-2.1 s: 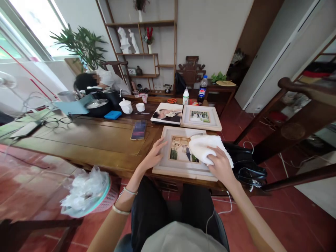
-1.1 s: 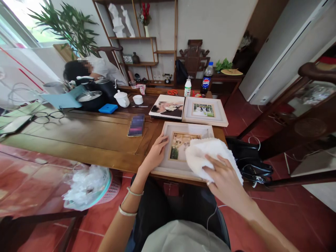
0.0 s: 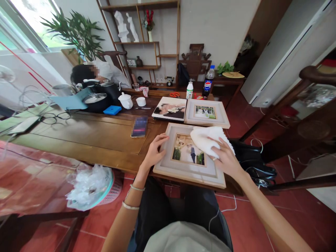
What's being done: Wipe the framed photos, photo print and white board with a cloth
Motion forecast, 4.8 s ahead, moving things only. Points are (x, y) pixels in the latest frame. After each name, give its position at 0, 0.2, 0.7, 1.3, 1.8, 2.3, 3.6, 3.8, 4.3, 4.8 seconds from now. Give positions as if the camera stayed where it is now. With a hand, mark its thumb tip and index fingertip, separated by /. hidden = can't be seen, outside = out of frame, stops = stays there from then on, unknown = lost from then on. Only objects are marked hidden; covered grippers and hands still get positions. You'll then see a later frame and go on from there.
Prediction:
white cloth: (211, 139) (209, 139) (205, 157) (199, 154) (209, 134) (200, 148) (217, 140) (211, 139) (218, 120) (207, 159)
left hand: (164, 150)/(172, 138) (165, 146)/(170, 135) (168, 146)/(175, 136) stops
right hand: (214, 158)/(207, 157) (212, 154)/(203, 151) (212, 176)/(200, 172) (204, 175)/(189, 170) (209, 147)/(200, 140) (204, 166)/(193, 159) (222, 158)/(210, 153) (206, 153)/(196, 148) (224, 145)/(210, 141) (214, 178)/(197, 169)

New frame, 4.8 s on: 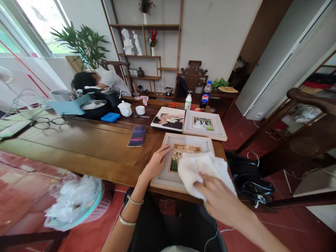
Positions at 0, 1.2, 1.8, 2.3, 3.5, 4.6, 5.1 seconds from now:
white cloth: (205, 173) (212, 137) (211, 174) (206, 152) (203, 165) (196, 139) (204, 145)
right hand: (212, 194)/(195, 184) (211, 153)/(201, 143) (217, 176)/(203, 161) (207, 169)/(191, 160) (214, 187)/(192, 175) (196, 151)/(184, 140) (206, 157)/(192, 149)

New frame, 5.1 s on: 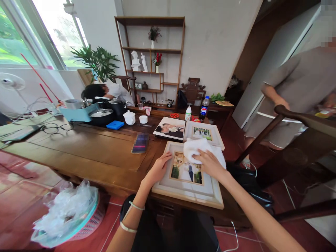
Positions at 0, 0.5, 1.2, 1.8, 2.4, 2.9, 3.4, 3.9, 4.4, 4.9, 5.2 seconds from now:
white cloth: (203, 152) (204, 178) (200, 181) (187, 174) (213, 180) (210, 153) (201, 175) (205, 158) (205, 167) stops
left hand: (166, 162)/(175, 157) (166, 163)/(175, 157) (166, 163)/(175, 157) (167, 160)/(174, 155) (166, 162)/(175, 155) (169, 159)/(175, 152) (171, 157)/(175, 152) (168, 160)/(175, 152) stops
right hand: (205, 163)/(192, 156) (212, 198)/(191, 182) (208, 210)/(185, 191) (183, 191)/(171, 178) (227, 210)/(205, 198) (209, 168)/(199, 157) (206, 196)/(188, 182) (205, 173)/(192, 163) (210, 186)/(194, 175) (204, 183)/(188, 173) (217, 185)/(199, 175)

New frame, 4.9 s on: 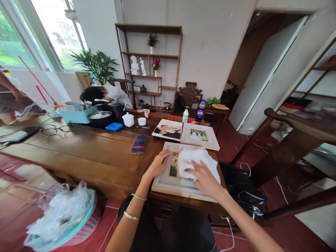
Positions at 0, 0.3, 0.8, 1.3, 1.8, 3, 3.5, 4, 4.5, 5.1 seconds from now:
white cloth: (198, 164) (200, 165) (199, 155) (203, 172) (201, 170) (193, 176) (192, 159) (198, 180) (191, 152) (190, 177)
right hand: (200, 181)/(185, 171) (211, 182)/(195, 173) (199, 167)/(187, 160) (209, 190)/(192, 179) (202, 188)/(188, 178) (192, 194)/(177, 181) (188, 175)/(176, 166) (200, 201)/(182, 186) (186, 163)/(177, 155) (187, 200)/(174, 190)

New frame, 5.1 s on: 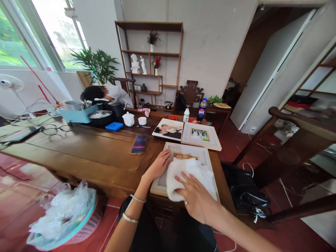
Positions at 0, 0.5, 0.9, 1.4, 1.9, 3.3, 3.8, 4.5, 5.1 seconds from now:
white cloth: (190, 179) (213, 162) (178, 146) (206, 154) (199, 172) (205, 156) (199, 184) (202, 164) (204, 151)
right hand: (187, 202)/(174, 192) (215, 160)/(206, 153) (180, 155)/(169, 149) (211, 166)/(197, 158) (204, 190)/(187, 178) (204, 170)/(194, 159) (201, 206)/(184, 194) (204, 182)/(189, 174) (202, 164)/(192, 155)

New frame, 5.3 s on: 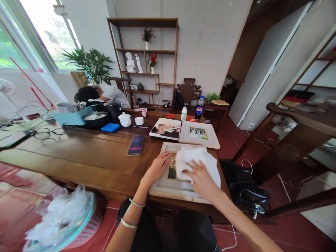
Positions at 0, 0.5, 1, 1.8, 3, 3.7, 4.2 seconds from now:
white cloth: (197, 165) (182, 178) (212, 179) (216, 183) (203, 148) (203, 161) (199, 180)
right hand: (196, 182)/(183, 173) (171, 194)/(162, 185) (217, 202)/(200, 194) (217, 200)/(203, 193) (198, 157)/(191, 153) (201, 174)/(191, 166) (194, 200)/(181, 188)

